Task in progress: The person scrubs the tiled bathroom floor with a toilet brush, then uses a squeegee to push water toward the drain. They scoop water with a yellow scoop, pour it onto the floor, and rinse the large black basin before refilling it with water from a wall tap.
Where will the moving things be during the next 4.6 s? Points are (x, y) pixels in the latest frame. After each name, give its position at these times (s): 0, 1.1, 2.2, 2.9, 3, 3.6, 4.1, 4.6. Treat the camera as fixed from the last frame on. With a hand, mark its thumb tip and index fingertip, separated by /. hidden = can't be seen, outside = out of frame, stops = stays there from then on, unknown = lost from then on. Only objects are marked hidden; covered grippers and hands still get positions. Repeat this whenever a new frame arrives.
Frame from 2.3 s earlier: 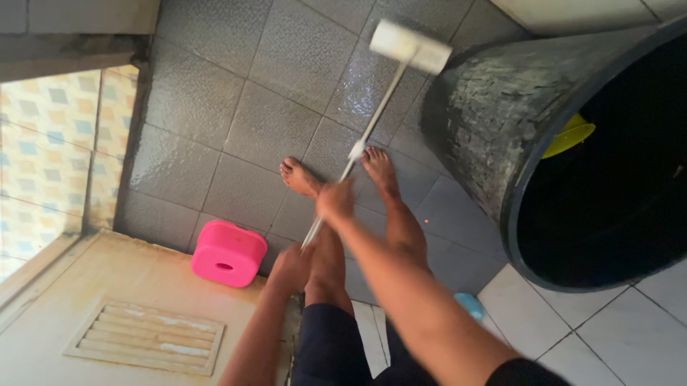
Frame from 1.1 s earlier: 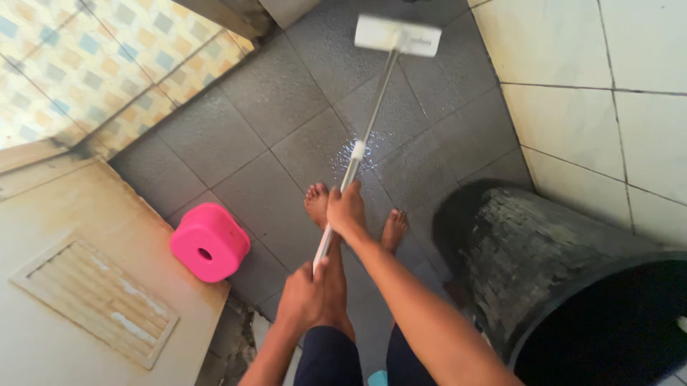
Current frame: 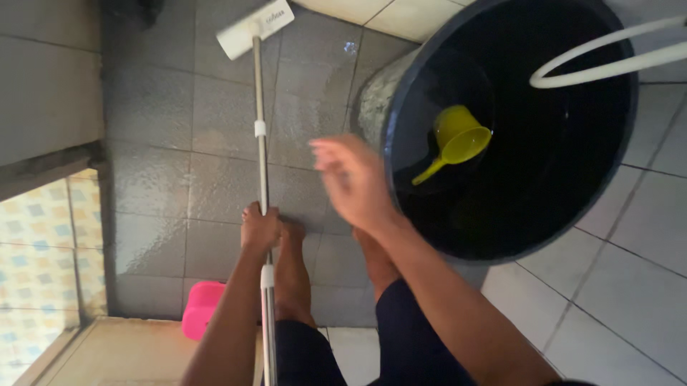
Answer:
long-handled white floor squeegee brush: (262, 172) (313, 148) (201, 103) (82, 285) (64, 300) outside outside (185, 200)
yellow water scoop: (459, 137) (444, 146) (280, 192) outside outside outside (88, 58) (341, 146)
left hand: (276, 205)/(261, 203) (317, 175)/(295, 149) (252, 173)/(242, 164) (145, 223)/(138, 222) (131, 232)/(119, 226) (59, 289)/(40, 285) (76, 246)/(70, 241) (236, 237)/(232, 223)
right hand: (327, 163)/(321, 149) (435, 160)/(443, 157) (312, 240)/(328, 189) outside outside (206, 72)/(123, 2) (194, 133)/(180, 84) (356, 232)/(382, 196)

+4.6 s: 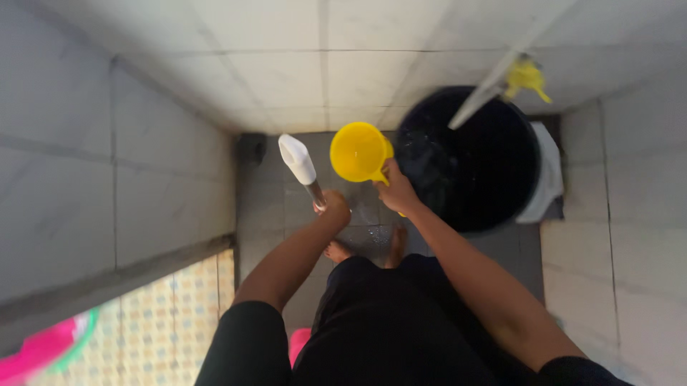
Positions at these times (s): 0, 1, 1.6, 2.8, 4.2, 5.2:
long-handled white floor squeegee brush: (315, 193) (521, 264) (610, 298) (507, 284) stops
yellow water scoop: (362, 153) (597, 333) outside (636, 338) (450, 188) (409, 171)
left hand: (331, 221)/(328, 217) (492, 294)/(495, 287) (576, 310)/(581, 310) (603, 293)/(605, 292) (393, 196)/(379, 197) (386, 193)/(378, 192)
right hand: (376, 184)/(382, 170) (576, 354)/(585, 353) outside (615, 344)/(617, 346) (462, 207)/(465, 195) (415, 189)/(417, 194)

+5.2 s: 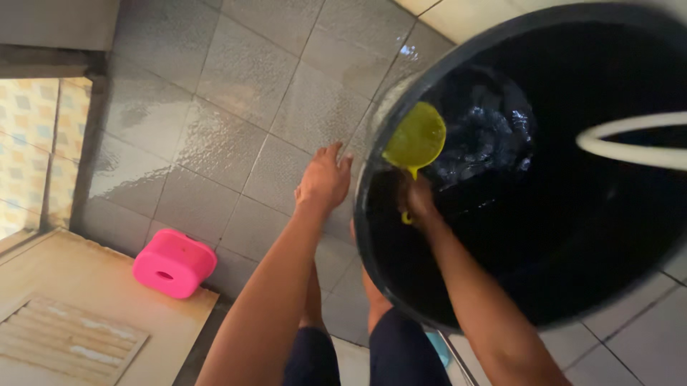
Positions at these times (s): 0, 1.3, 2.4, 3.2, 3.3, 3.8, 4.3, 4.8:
yellow water scoop: (414, 137) outside (417, 163) (433, 130) (385, 110) outside (521, 89) (428, 186)
left hand: (346, 160)/(338, 146) (148, 85)/(121, 53) (385, 155)/(372, 122) (376, 172)/(371, 132) (383, 171)/(377, 136) (379, 162)/(371, 131) (381, 163)/(368, 134) (378, 162)/(363, 135)
right hand: (402, 173)/(400, 182) (154, 153)/(166, 98) (398, 179)/(399, 179) (408, 263)/(398, 246) (377, 243)/(366, 225) (252, 122)/(280, 93) (427, 191)/(444, 180) (401, 201)/(406, 198)

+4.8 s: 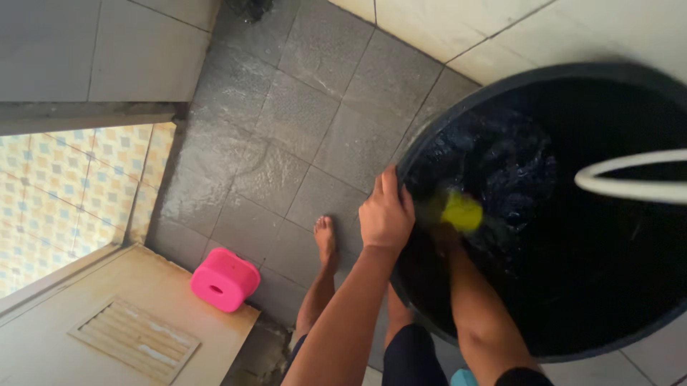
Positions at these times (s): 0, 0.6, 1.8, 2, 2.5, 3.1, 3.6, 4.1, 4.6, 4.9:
yellow water scoop: (457, 211) (470, 219) (465, 199) (493, 240) (477, 217) (460, 166) (469, 152) (413, 127) (565, 335) outside
large black basin: (542, 212) (542, 212) (542, 212) (542, 212) (542, 212) (542, 212) (542, 212) (542, 212) (526, 261) (557, 289)
left hand: (405, 189)/(392, 166) (408, 188)/(396, 164) (419, 178)/(405, 162) (412, 187)/(398, 161) (404, 182)/(392, 160) (403, 181)/(390, 161) (408, 187)/(395, 166) (394, 193)/(380, 197) (414, 212)/(398, 166) (432, 252)/(421, 208)
right hand: (431, 225)/(437, 223) (442, 266)/(447, 266) (388, 245)/(415, 239) (420, 274)/(454, 268) (450, 236)/(461, 236) (445, 226)/(432, 225) (388, 236)/(408, 216) (410, 225)/(424, 208) (498, 365)/(520, 340) outside

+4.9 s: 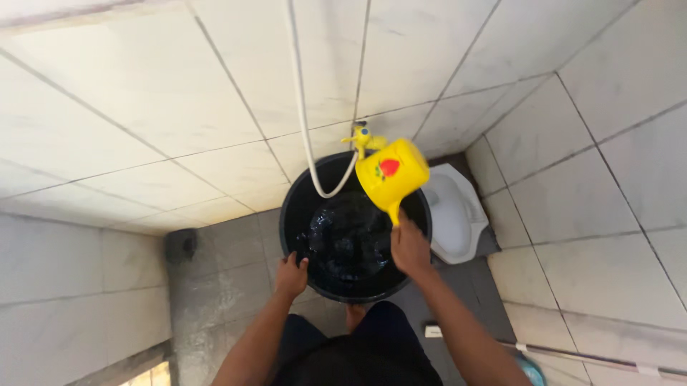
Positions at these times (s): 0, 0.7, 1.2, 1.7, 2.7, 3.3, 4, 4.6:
yellow water scoop: (392, 175) (360, 151) (359, 150) (359, 150) (359, 150) hidden hidden hidden
large black basin: (355, 227) (361, 225) (358, 224) (359, 229) (321, 274) (236, 288) (182, 267) (199, 269)
left hand: (308, 254)/(295, 245) (326, 224)/(315, 215) (306, 238)/(293, 231) (299, 252)/(282, 221) (236, 276)/(230, 248) (177, 296)/(166, 272) (175, 287)/(173, 285) (153, 273)/(142, 282)
right hand: (397, 227)/(402, 209) (384, 188)/(394, 173) (408, 194)/(413, 186) (423, 236)/(429, 238) (372, 317)/(372, 327) (260, 321)/(263, 338) (169, 270)/(180, 281) (248, 258)/(258, 254)

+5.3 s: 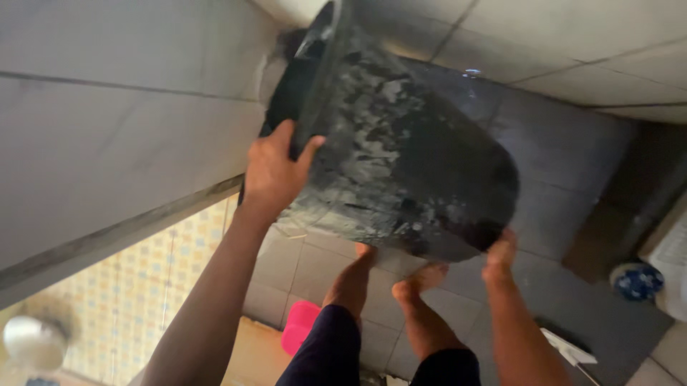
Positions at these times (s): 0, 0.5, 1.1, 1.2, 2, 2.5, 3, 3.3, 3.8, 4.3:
large black basin: (381, 150) (418, 171) (507, 256) (515, 265) (519, 274) (502, 245) (492, 223) (475, 190) (413, 154) (348, 147)
left hand: (324, 137)/(294, 142) (390, 171)/(362, 173) (487, 222)/(454, 207) (495, 228)/(462, 214) (494, 194)/(463, 192) (459, 159)/(433, 157) (421, 166)/(406, 159) (381, 141)/(374, 135) (337, 129)/(327, 134) (290, 140)/(279, 141)
right hand: (508, 226)/(498, 222) (517, 254)/(499, 251) (570, 355)/(551, 344) (576, 366)/(557, 354) outside/(551, 376) (566, 306)/(580, 321) (429, 177)/(476, 146) (390, 148)/(425, 111) (338, 112)/(364, 93) (300, 108)/(305, 68)

